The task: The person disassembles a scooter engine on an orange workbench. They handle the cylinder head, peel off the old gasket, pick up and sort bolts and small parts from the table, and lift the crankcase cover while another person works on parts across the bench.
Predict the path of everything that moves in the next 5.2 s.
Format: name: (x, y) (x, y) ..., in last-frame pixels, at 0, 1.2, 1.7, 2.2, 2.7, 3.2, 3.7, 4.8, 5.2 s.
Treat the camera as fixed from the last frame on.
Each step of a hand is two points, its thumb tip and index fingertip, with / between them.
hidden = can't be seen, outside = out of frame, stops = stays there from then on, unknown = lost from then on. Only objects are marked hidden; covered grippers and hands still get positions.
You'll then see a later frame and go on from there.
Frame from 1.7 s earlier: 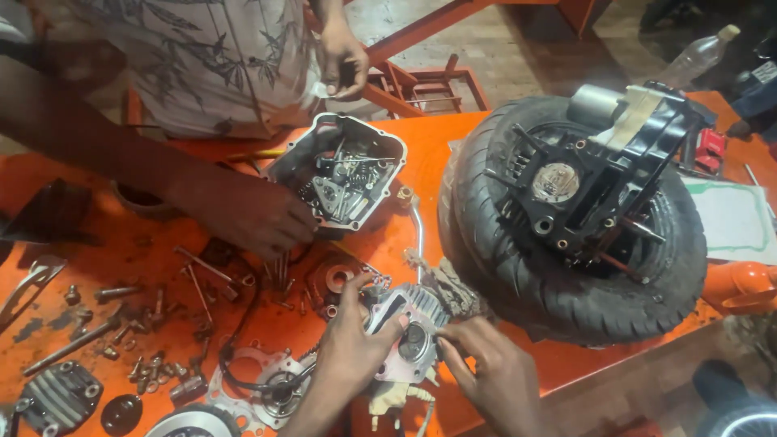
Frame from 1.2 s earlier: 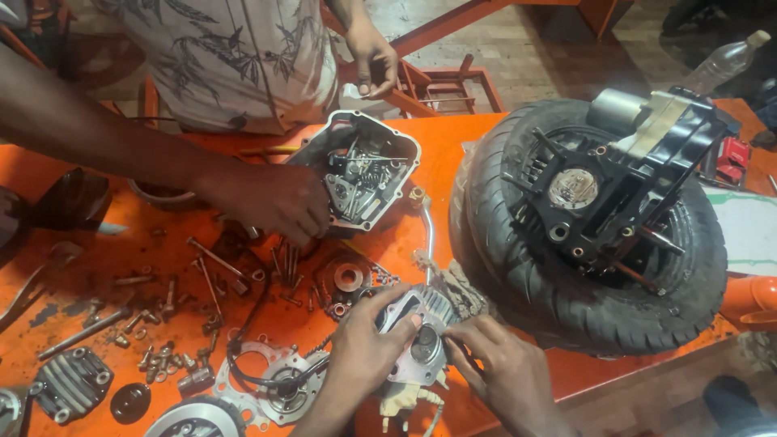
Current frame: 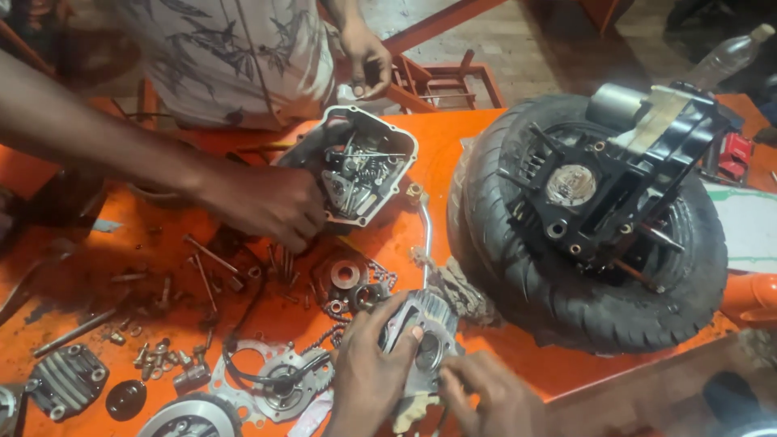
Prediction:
finned aluminium cylinder head: (421, 340) (432, 343) (433, 344) (440, 337) (434, 335) (439, 335) (441, 341) (408, 376) (414, 369)
left hand: (417, 331)/(402, 289) (436, 351)/(419, 296) (441, 345)/(423, 292) (449, 335)/(432, 287) (432, 335)/(411, 289) (457, 346)/(436, 293) (435, 336)/(424, 294) (378, 390)/(345, 343) (373, 395)/(361, 359)
right hand: (447, 374)/(448, 360) (458, 386)/(456, 370) (467, 373)/(456, 352) (464, 366)/(461, 344) (457, 358)/(459, 344) (464, 358)/(471, 342) (478, 356)/(479, 342) (439, 402)/(429, 376) (450, 385)/(444, 370)

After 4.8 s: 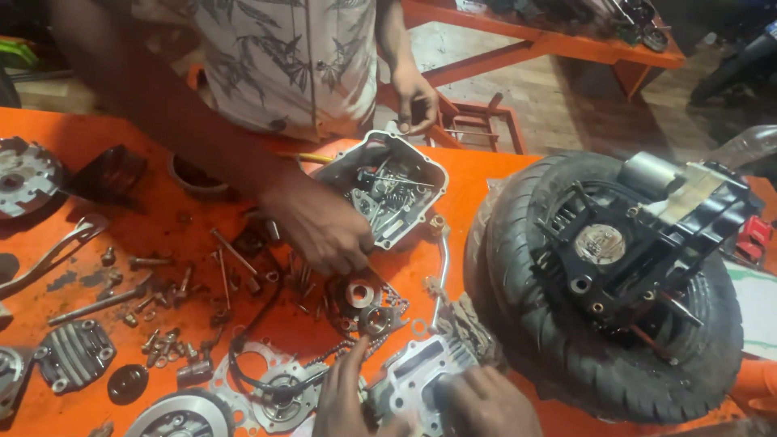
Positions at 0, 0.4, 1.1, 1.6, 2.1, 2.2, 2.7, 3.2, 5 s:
finned aluminium cylinder head: (421, 382) (422, 378) (433, 379) (433, 360) (442, 365) (445, 363) (461, 368) (459, 363) (439, 356)
left hand: (390, 391)/(365, 339) (379, 397)/(372, 360) (465, 354)/(454, 341) (430, 320)/(414, 311) (438, 329)/(417, 319) (442, 330)/(418, 317) (472, 351)/(447, 327) (474, 356)/(449, 327) (430, 346)/(405, 338)
right hand: (450, 413)/(444, 385) (464, 397)/(460, 381) (443, 415)/(446, 401) (453, 394)/(457, 381) (459, 408)/(460, 393) (465, 402)/(468, 386) (471, 418)/(473, 400) (485, 414)/(476, 384) unknown

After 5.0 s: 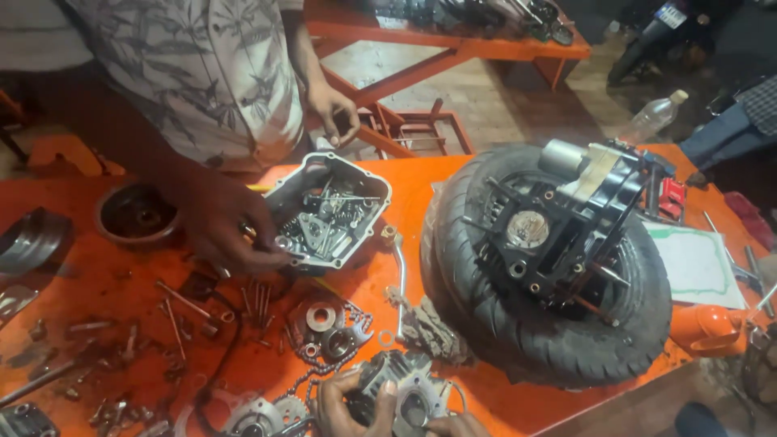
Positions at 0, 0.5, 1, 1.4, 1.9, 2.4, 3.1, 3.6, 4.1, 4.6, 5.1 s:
finned aluminium cylinder head: (401, 393) (401, 380) (399, 382) (399, 394) (394, 394) (403, 398) (416, 387) (413, 370) (416, 361) (409, 371) (414, 369)
left hand: (390, 385)/(363, 382) (386, 378)/(357, 379) (391, 375)/(361, 370) (389, 375)/(357, 364) (386, 374)/(355, 352) (409, 390)/(384, 351) (417, 407)/(385, 349) (423, 399)/(385, 336) (418, 387)/(381, 332) (414, 393)/(377, 337) (411, 377)/(376, 328)

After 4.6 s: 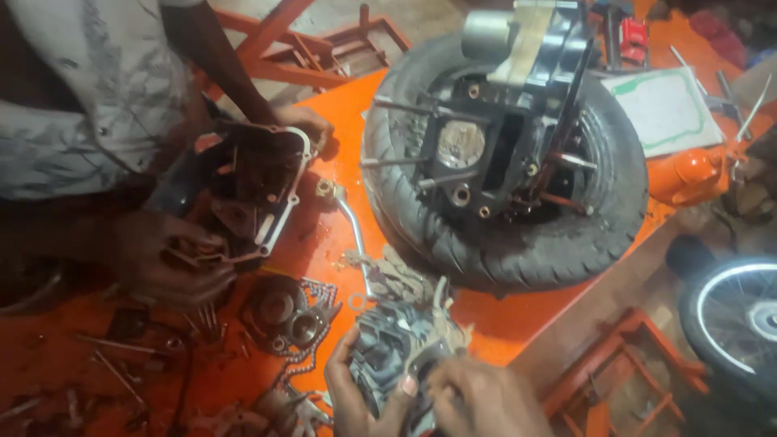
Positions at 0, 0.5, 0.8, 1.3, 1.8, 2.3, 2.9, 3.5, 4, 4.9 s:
finned aluminium cylinder head: (398, 358) (402, 357) (403, 355) (401, 348) (400, 342) (409, 356) (406, 373) (413, 370) (413, 370) (413, 357)
left hand: (409, 380)/(355, 332) (400, 369)/(349, 325) (409, 373)/(357, 324) (412, 378)/(363, 321) (411, 378)/(361, 325) (421, 380)/(369, 328) (387, 368)/(371, 335) (394, 364)/(378, 334) (395, 362)/(378, 333) (397, 349)/(378, 321)
right hand: (445, 389)/(443, 377) (453, 379)/(454, 362) (444, 389)/(446, 370) (447, 378)/(449, 371) (435, 374)/(439, 361) (445, 389)/(448, 379) (448, 406)/(432, 382) (446, 390)/(432, 371) (439, 389)/(431, 373) (429, 369)/(428, 358)

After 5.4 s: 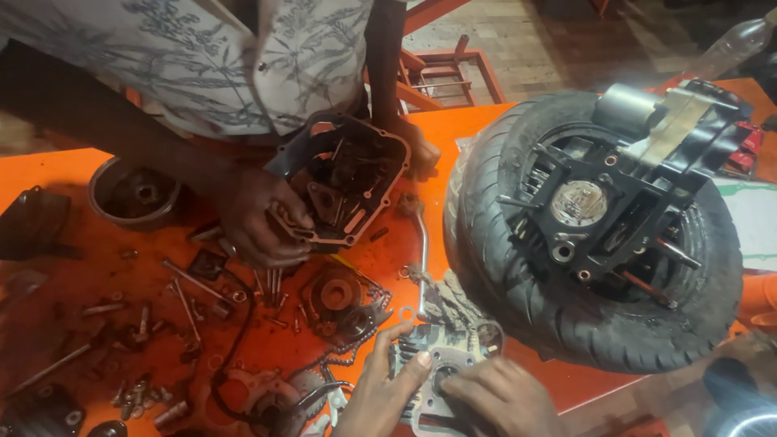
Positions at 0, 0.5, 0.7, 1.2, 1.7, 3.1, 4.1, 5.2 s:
finned aluminium cylinder head: (437, 374) (435, 387) (431, 390) (422, 405) (419, 392) (423, 393) (422, 415) (423, 404)
left hand: (423, 354)/(407, 328) (418, 370)/(408, 342) (416, 376)/(405, 349) (413, 396)/(381, 369) (430, 408)/(374, 334) (427, 401)/(373, 339) (405, 385)/(377, 348) (419, 365)/(381, 348)
right hand: (465, 413)/(447, 381) (459, 430)/(448, 401) (443, 410)/(444, 393) (467, 425)/(468, 404) (450, 429)/(452, 403) (455, 431)/(457, 413) (461, 430)/(454, 399) (456, 416)/(450, 385)

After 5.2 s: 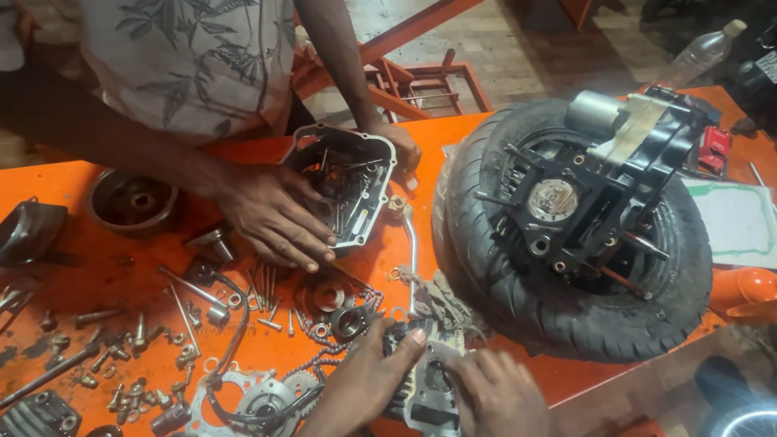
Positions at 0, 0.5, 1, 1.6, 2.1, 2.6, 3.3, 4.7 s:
finned aluminium cylinder head: (425, 374) (425, 378) (412, 388) (410, 368) (446, 390) (457, 386) (450, 381) (431, 385)
left hand: (420, 334)/(384, 325) (421, 328)/(395, 329) (431, 314)/(403, 323) (439, 333)/(438, 314) (470, 332)/(453, 316) (480, 328)/(456, 319) (468, 328)/(447, 330) (431, 336)/(436, 329)
right hand: (457, 388)/(451, 358) (461, 384)/(461, 365) (453, 386)/(453, 372) (450, 370)/(450, 356) (481, 368)/(477, 347) (491, 367)/(487, 345) (484, 378)/(475, 355) (445, 388)/(442, 374)

